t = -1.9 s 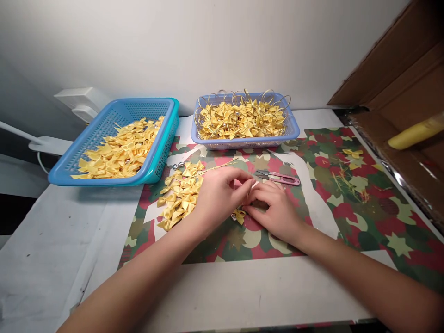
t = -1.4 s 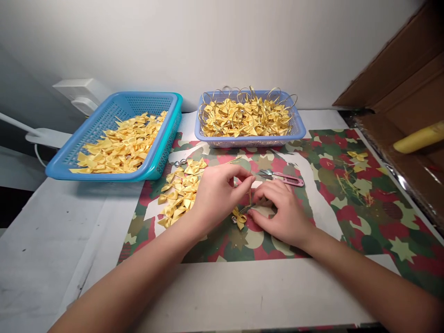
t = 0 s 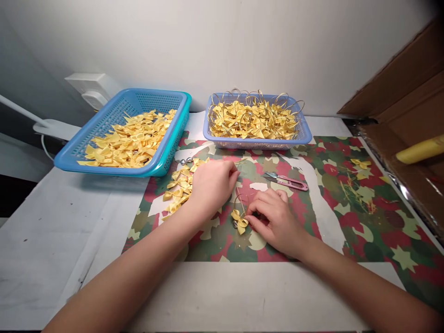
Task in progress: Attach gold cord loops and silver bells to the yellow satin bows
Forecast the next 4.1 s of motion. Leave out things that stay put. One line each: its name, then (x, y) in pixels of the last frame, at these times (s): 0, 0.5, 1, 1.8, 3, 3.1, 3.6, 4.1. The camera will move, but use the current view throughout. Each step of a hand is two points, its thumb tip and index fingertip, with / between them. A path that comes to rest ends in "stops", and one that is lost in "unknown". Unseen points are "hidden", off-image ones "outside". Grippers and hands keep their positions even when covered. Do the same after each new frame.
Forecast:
needle with thin yellow thread: (238, 190) (238, 190) (241, 184) (253, 182) (237, 176) (235, 175) (231, 175) (231, 176)
left hand: (235, 172)/(233, 176) (237, 170)/(236, 174) (246, 169)/(246, 175) (252, 173)/(253, 182) (235, 158)/(235, 164) (234, 156)/(233, 161) (227, 154)/(226, 160) (230, 160)/(228, 166)
right hand: (249, 213)/(251, 220) (247, 218)/(250, 223) (256, 203)/(251, 207) (245, 199)/(245, 212) (243, 206)/(243, 215) (243, 207)/(243, 215) (246, 209)/(246, 219) (246, 211)/(243, 216)

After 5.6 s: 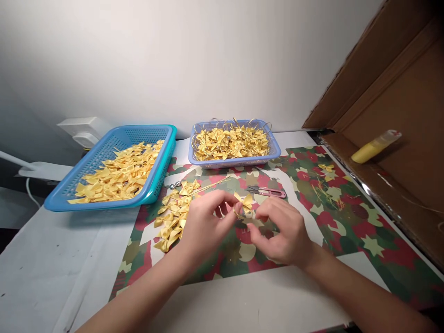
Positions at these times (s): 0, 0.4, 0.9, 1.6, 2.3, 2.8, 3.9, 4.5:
yellow satin bow with bell and gold loop: (246, 204) (246, 204) (249, 209) (248, 209) (248, 211) (248, 209) (251, 213) (255, 218)
left hand: (240, 204)/(239, 211) (245, 214)/(247, 220) (246, 218)/(244, 222) (251, 212)/(244, 216) (243, 213)/(245, 215) (243, 214)/(245, 214) (252, 216)/(250, 217) (248, 223)/(251, 226)
right hand: (254, 218)/(256, 223) (254, 211)/(252, 219) (258, 212)/(264, 228) (262, 213)/(269, 219) (256, 212)/(259, 216) (257, 218)/(256, 219) (260, 212)/(266, 226) (265, 209)/(249, 202)

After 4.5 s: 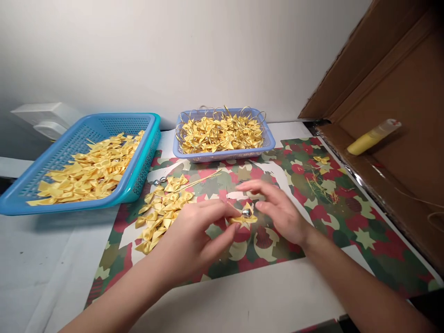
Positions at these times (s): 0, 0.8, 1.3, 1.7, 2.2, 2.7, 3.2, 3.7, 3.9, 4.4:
yellow satin bow with bell and gold loop: (245, 217) (239, 229) (227, 208) (230, 209) (229, 208) (231, 210) (231, 207) (238, 213) (243, 218) (242, 221)
pink thread snips: (260, 186) (260, 186) (259, 187) (262, 182) (248, 211) (248, 211) (252, 205) (255, 192) (252, 191) (252, 191)
needle with thin yellow thread: (227, 194) (252, 204) hidden hidden hidden hidden hidden hidden hidden hidden
left hand: (237, 224)/(240, 226) (236, 218)/(216, 237) (223, 205)/(209, 221) (224, 202)/(211, 221) (223, 203)/(214, 225) (224, 205)/(217, 227) (222, 204)/(217, 227) (226, 203)/(221, 229) (232, 211)/(229, 227) (236, 224)/(243, 219)
right hand: (257, 206)/(239, 199) (260, 197)/(253, 200) (255, 189)/(260, 184) (257, 186)/(259, 189) (249, 211)/(253, 224) (246, 209)/(250, 224) (252, 202)/(252, 214) (250, 195)/(249, 188) (252, 212)/(243, 203) (248, 207)/(242, 212)

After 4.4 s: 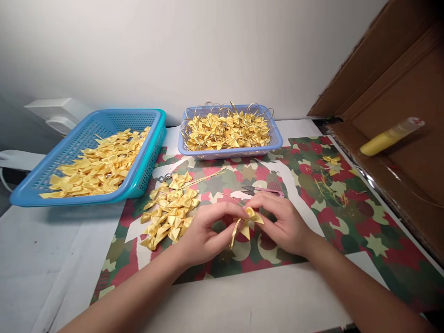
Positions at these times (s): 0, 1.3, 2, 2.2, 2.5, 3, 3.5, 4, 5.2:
yellow satin bow with bell and gold loop: (247, 221) (238, 207) (234, 201) (236, 202) (237, 204) (237, 205) (237, 205) (238, 203) (242, 206)
pink thread snips: (264, 191) (257, 209) (268, 203) (265, 207) (261, 209) (259, 211) (258, 211) (270, 201) (266, 207)
left hand: (241, 224)/(248, 219) (230, 215)/(235, 219) (237, 205)/(230, 206) (241, 210)/(237, 207) (241, 213)/(237, 202) (241, 214)/(238, 203) (241, 214)/(237, 203) (239, 211)/(236, 199) (237, 217)/(243, 217)
right hand: (253, 208)/(247, 212) (259, 211)/(255, 211) (271, 206)/(266, 205) (268, 210)/(264, 206) (263, 211)/(259, 207) (260, 212)/(255, 209) (258, 212)/(256, 210) (268, 203)/(267, 201) (265, 206)/(263, 209)

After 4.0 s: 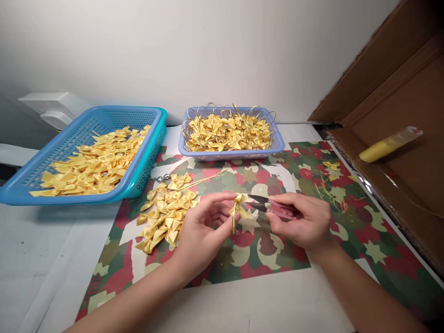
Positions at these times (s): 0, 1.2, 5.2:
left hand: (240, 215)/(238, 203) (237, 222)/(244, 221) unknown
right hand: (269, 208)/(269, 205) (267, 210)/(265, 214) (231, 228)/(233, 208)

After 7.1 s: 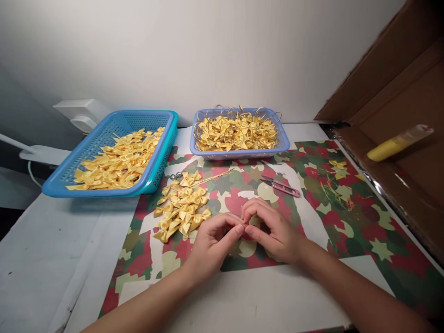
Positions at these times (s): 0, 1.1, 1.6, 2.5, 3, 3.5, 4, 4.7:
left hand: (244, 226)/(247, 235) (243, 230)/(239, 250) (241, 227)/(240, 245) (241, 228)/(239, 246) (235, 221)/(228, 240) (227, 215)/(223, 234) (233, 219)/(228, 238) (229, 215)/(224, 233)
right hand: (246, 226)/(246, 228) (247, 224)/(250, 233) (246, 222)/(249, 231) (242, 230)/(247, 235) (244, 230)/(251, 237) (245, 232)/(251, 236) (239, 241)/(243, 227) (243, 231)/(241, 229)

